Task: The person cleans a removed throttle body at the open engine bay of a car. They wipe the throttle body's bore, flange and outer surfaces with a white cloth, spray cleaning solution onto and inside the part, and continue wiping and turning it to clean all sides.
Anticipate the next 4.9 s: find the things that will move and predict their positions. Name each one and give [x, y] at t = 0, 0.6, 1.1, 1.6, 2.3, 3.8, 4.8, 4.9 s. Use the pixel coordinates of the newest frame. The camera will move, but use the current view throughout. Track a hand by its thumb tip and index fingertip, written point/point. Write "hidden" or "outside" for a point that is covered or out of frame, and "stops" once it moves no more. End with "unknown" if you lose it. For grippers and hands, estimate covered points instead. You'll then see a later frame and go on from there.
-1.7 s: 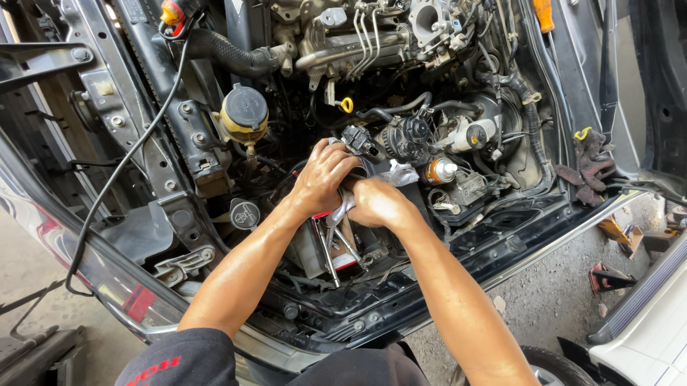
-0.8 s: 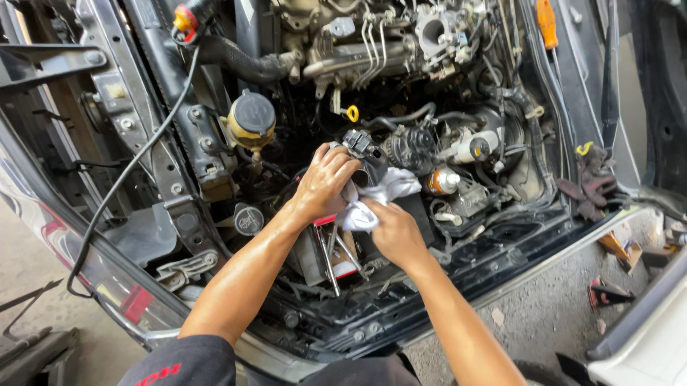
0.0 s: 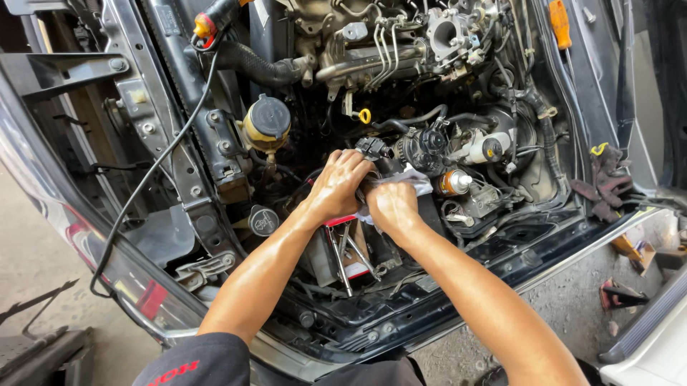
metal throttle body: [370, 163] [370, 165] [372, 164] [373, 165] [374, 165] [373, 166] [342, 158] [345, 159]
white wiping cloth: [406, 183] [372, 207] [375, 210] [375, 209] [375, 206] [378, 202] [426, 179] [420, 177]
left hand: [355, 192]/[370, 168] [357, 197]/[370, 169] [358, 197]/[371, 172] [358, 197]/[370, 172] [357, 196]/[371, 172] [359, 197]/[370, 174] [325, 121]/[350, 130] [329, 123]/[353, 133]
right hand: [375, 199]/[379, 203] [383, 193]/[387, 196] [382, 199]/[385, 200] [387, 198]/[388, 197] [387, 199]/[386, 196] [391, 203]/[387, 195] [455, 174]/[437, 153] [444, 168]/[426, 151]

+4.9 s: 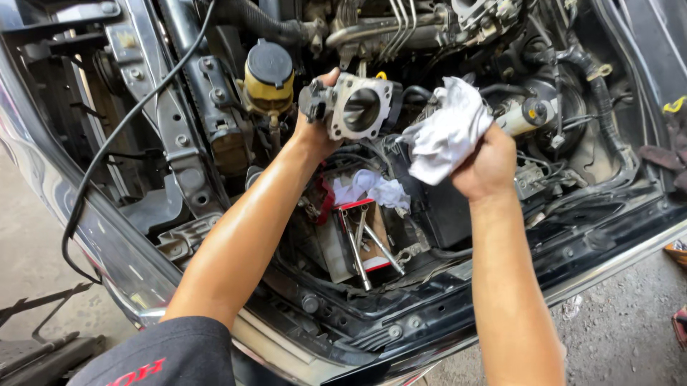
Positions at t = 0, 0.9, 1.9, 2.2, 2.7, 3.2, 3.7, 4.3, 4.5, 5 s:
metal throttle body: [354, 107] [347, 118] [346, 123] [339, 128] [348, 148] [357, 156] [358, 161] [360, 165] [358, 164] [347, 147]
white wiping cloth: [447, 131] [340, 190] [343, 202] [411, 173] [383, 167] [387, 174] [388, 175] [391, 174] [387, 178] [382, 179]
left hand: [334, 59]/[363, 73] [335, 80]/[357, 84] [314, 132]/[344, 130] [302, 107]/[346, 117] [315, 124]/[344, 124] [332, 133]/[357, 140] [339, 136]/[362, 149] [336, 134]/[360, 139] [337, 135]/[359, 137] [323, 121]/[350, 136]
right hand: [477, 114]/[453, 97] [354, 183]/[357, 131] [369, 183]/[354, 174] [446, 150]/[430, 131] [389, 161]/[386, 137] [385, 165]/[382, 154] [385, 163]/[392, 148] [399, 167]/[396, 153] [405, 174]/[393, 160] [402, 179]/[377, 163]

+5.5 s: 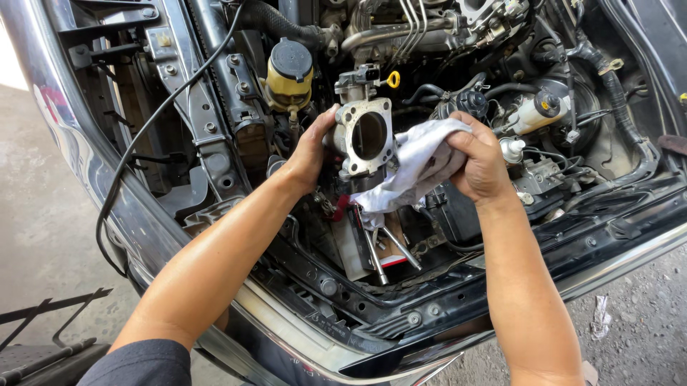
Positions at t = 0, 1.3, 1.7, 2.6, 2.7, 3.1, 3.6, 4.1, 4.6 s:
metal throttle body: [363, 134] [350, 140] [349, 144] [363, 152] [364, 151] [369, 157] [376, 156] [364, 160] [355, 163]
white wiping cloth: [421, 159] [409, 148] [401, 171] [418, 152] [419, 150] [417, 155] [420, 169] [411, 173] [405, 178]
left hand: [332, 108]/[353, 116] [318, 112]/[362, 131] [315, 118]/[350, 124] [337, 126]/[358, 130] [335, 126]/[357, 131] [341, 129]/[363, 131] [337, 135]/[372, 149] [360, 155]/[369, 159] [364, 168]/[370, 156]
right hand: [452, 134]/[448, 128] [409, 159]/[406, 119] [396, 190]/[384, 170] [418, 145]/[414, 137] [422, 145]/[418, 134] [405, 147]/[410, 132] [410, 148]/[400, 149] [400, 150]/[389, 151] [392, 154]/[379, 153]

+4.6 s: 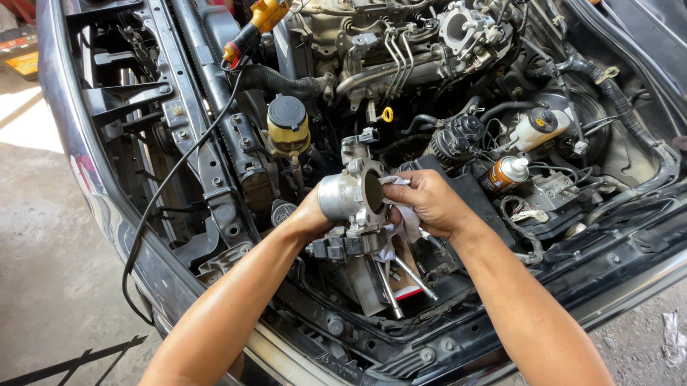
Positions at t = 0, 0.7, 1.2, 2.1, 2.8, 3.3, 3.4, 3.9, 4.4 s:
metal throttle body: [353, 199] [353, 200] [347, 194] [337, 191] [337, 197] [356, 219] [354, 219] [344, 207] [337, 201]
white wiping cloth: [401, 210] [402, 215] [400, 210] [388, 220] [391, 218] [407, 193] [406, 193] [402, 212] [390, 216]
left hand: [362, 203]/[367, 191] [363, 204]/[368, 197] [352, 194]/[358, 189] [343, 185]/[358, 185] [352, 198]/[360, 193] [366, 212]/[374, 206] [364, 213]/[372, 208] [359, 205]/[363, 199] [341, 186]/[341, 170]
right hand: [386, 189]/[374, 189] [383, 193]/[376, 194] [388, 189]/[374, 192] [374, 193]/[362, 204] [376, 199]/[368, 202] [411, 183]/[409, 175] [412, 183]/[409, 172] [378, 199]/[365, 201] [375, 188]/[363, 200]

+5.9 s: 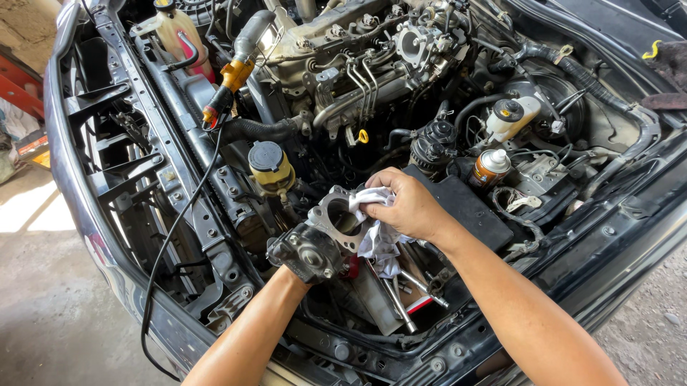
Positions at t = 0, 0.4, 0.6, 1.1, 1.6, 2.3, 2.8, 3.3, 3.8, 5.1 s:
metal throttle body: [323, 236] [321, 231] [322, 231] [319, 235] [342, 245] [337, 246] [338, 248] [323, 228] [336, 229] [326, 234]
white wiping cloth: [375, 222] [376, 221] [376, 221] [375, 223] [387, 221] [385, 222] [386, 225] [377, 229] [387, 249] [390, 213]
left hand: [364, 228]/[361, 216] [357, 237]/[362, 223] [352, 235]/[358, 220] [365, 231]/[359, 214] [352, 243]/[364, 229] [365, 237]/[370, 213] [354, 235]/[364, 226] [332, 212]/[341, 209] [330, 216]/[339, 211] [327, 225]/[332, 220]
right hand: [365, 210]/[368, 197] [367, 208]/[369, 195] [367, 207]/[369, 194] [369, 211]/[371, 198] [380, 217]/[376, 206] [383, 208]/[362, 194] [389, 212]/[364, 196] [371, 227]/[367, 212] [367, 236]/[360, 229] [391, 187]/[379, 182]

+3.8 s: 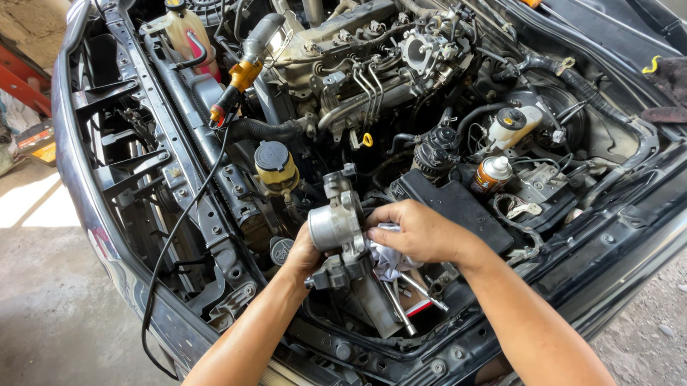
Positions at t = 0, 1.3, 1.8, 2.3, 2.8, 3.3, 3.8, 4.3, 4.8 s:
metal throttle body: [339, 229] [328, 235] [322, 221] [351, 196] [360, 222] [354, 218] [358, 202] [331, 196] [331, 199]
white wiping cloth: [391, 251] [394, 215] [371, 250] [393, 220] [375, 196] [390, 223] [379, 194] [331, 213] [328, 217]
left hand: [334, 216]/[343, 212] [330, 226]/[335, 221] [303, 201]/[323, 196] [323, 204]/[353, 206] [326, 211]/[364, 221] [340, 210]/[340, 241] [329, 196]/[358, 217] [318, 195]/[335, 215] [319, 200]/[337, 226]
right hand: [372, 237]/[365, 230] [396, 190]/[384, 185] [356, 212]/[340, 217] [383, 187]/[376, 188] [377, 200]/[385, 198] [377, 187]/[373, 184] [384, 178]/[374, 163] [325, 217]/[326, 210] [323, 228]/[321, 218]

